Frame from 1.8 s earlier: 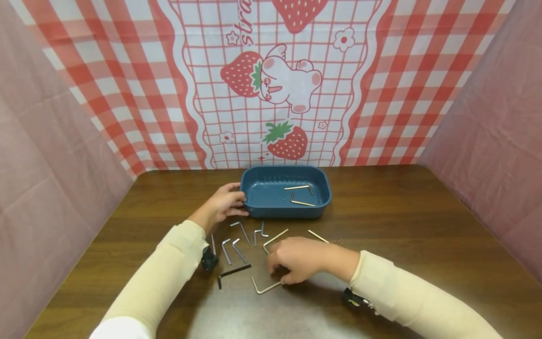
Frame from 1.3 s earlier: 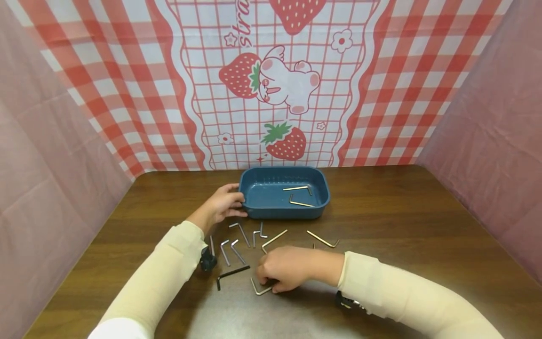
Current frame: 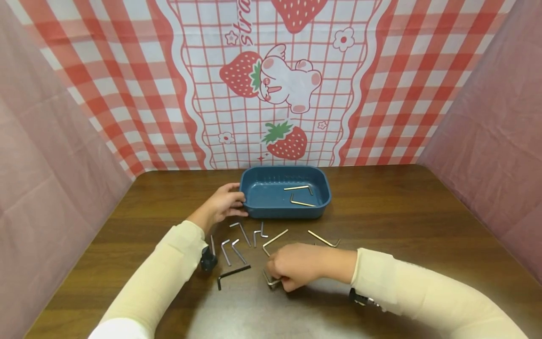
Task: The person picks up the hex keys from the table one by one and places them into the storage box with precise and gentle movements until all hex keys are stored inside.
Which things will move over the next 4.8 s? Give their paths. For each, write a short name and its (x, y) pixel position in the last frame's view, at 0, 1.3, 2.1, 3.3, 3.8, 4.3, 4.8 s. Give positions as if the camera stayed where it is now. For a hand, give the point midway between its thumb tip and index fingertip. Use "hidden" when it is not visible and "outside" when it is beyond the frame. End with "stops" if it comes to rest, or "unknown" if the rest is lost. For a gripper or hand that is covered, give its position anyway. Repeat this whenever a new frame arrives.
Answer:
gold hex key: (275, 282) (303, 209) (304, 183) (294, 187) (299, 195) stops
right hand: (292, 278) (310, 209) (308, 182) (301, 186) (306, 183) (301, 182) (298, 183)

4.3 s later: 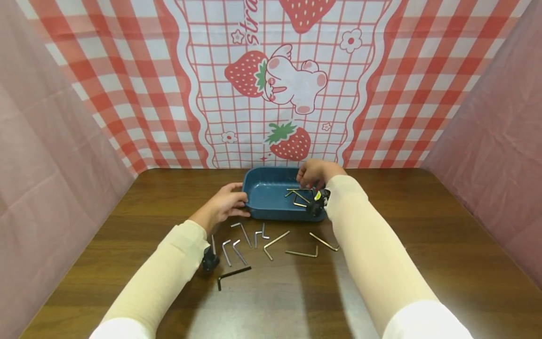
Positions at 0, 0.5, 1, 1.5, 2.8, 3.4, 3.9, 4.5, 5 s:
right hand: (304, 184) (301, 184) (308, 193) (322, 211) (336, 243) (340, 246) (339, 243) (336, 239) (335, 235)

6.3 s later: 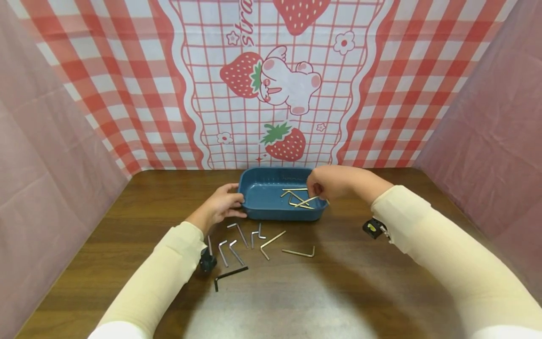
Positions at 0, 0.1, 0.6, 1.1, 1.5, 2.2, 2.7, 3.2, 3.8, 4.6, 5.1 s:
gold hex key: (310, 200) (308, 196) (306, 185) (305, 185) (302, 190) stops
right hand: (321, 197) (321, 194) (321, 182) (320, 182) (313, 189) (318, 181) (305, 185) (298, 190) (302, 197) (306, 218) (312, 246)

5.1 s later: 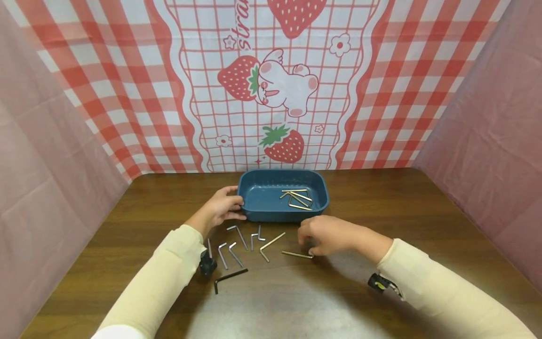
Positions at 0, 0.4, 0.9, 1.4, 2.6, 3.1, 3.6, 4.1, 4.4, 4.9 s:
gold hex key: (299, 254) (298, 254) (301, 252) (303, 255) (309, 256) (308, 236) (304, 215) (302, 199) (294, 193) (297, 199)
right hand: (311, 247) (315, 259) (315, 254) (322, 254) (324, 245) (322, 227) (318, 206) (315, 190) (307, 185) (304, 190)

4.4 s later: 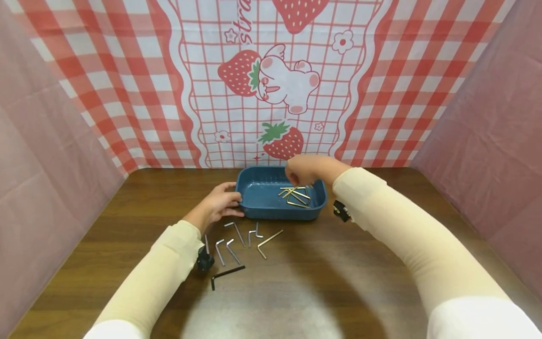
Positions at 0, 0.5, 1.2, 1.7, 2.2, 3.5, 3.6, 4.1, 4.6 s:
right hand: (306, 183) (303, 188) (293, 189) (293, 192) (295, 194) (306, 202) (309, 203) (315, 203) (320, 200)

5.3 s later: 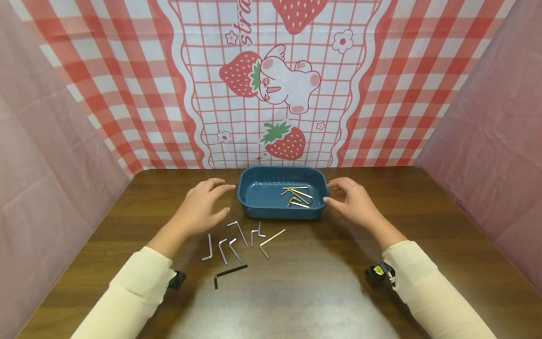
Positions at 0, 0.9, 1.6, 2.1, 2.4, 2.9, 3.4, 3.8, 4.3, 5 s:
left hand: (237, 197) (225, 215) (225, 220) (224, 226) (222, 236) (221, 241) (215, 249) (216, 252) (210, 252) (208, 241)

